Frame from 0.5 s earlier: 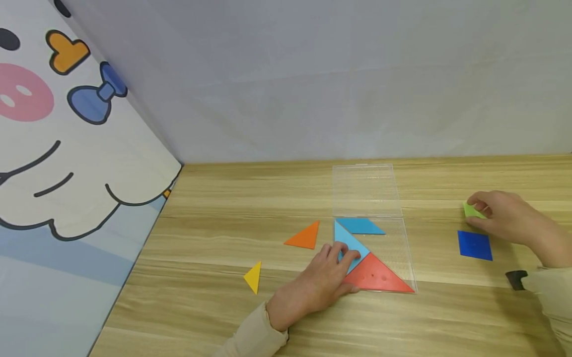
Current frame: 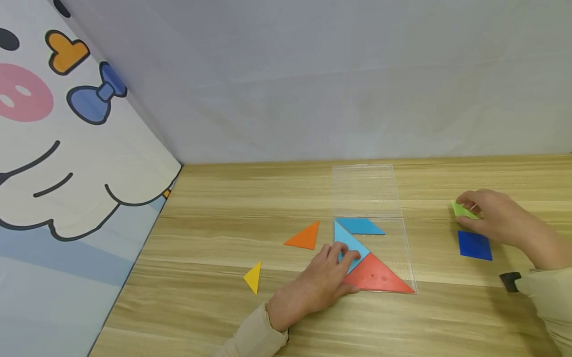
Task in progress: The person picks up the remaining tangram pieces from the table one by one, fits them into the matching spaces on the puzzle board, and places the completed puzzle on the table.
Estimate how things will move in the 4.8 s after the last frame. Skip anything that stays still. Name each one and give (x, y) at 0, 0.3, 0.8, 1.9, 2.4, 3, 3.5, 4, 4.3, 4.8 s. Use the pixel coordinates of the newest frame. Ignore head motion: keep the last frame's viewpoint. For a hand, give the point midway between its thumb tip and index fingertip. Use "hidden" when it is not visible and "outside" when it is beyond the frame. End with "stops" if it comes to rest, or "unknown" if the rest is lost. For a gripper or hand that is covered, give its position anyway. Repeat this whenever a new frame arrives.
small lime green triangle piece: (463, 212) (455, 213) (440, 216) (408, 223) (398, 230) (384, 239) (382, 244) stops
right hand: (445, 210) (436, 211) (420, 215) (395, 225) (386, 231) (374, 241) (373, 246) (370, 249) (374, 247) (373, 244)

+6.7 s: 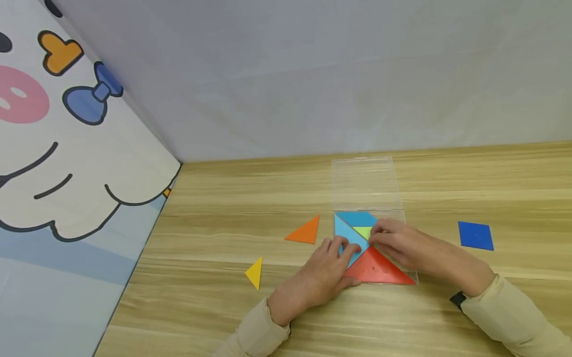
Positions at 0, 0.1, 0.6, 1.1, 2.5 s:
right hand: (365, 243) (365, 243) (365, 241) (374, 229) (412, 227)

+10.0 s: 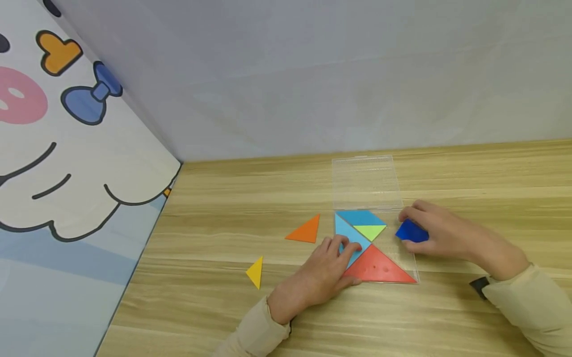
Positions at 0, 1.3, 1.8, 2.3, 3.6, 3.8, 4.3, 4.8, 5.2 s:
dark blue square piece: (413, 232) (396, 237) (392, 239) stops
left hand: (352, 260) (352, 258) (353, 258) (352, 258) (352, 258) (353, 257) (352, 257) (336, 251) (318, 247)
right hand: (391, 231) (381, 236) (376, 238) (379, 239) (382, 237) (383, 235) (388, 235) (395, 235) (405, 237)

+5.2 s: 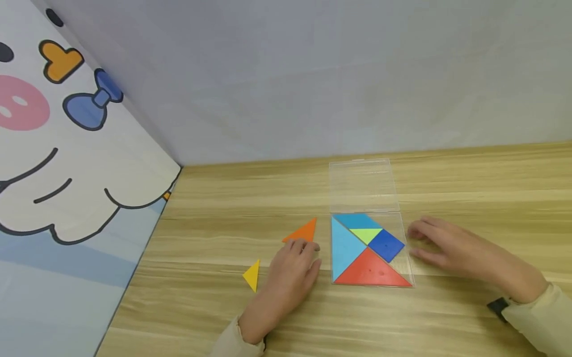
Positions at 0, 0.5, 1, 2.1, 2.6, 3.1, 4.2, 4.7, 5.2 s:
left hand: (314, 251) (294, 253) (279, 255) (258, 262) (255, 265) (253, 266) (257, 266) (258, 266) (262, 265)

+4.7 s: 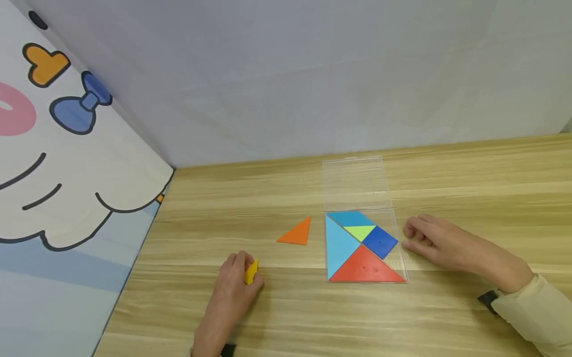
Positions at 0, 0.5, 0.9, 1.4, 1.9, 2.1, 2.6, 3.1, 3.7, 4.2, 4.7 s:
small yellow triangle piece: (251, 272) (255, 272) (264, 271) (276, 267) (290, 263) (296, 260) (312, 255) (326, 251) (345, 247) (360, 243) (371, 244)
left hand: (254, 266) (257, 265) (267, 262) (277, 259) (290, 255) (296, 251) (313, 244) (328, 242) (346, 238) (358, 236) (367, 237)

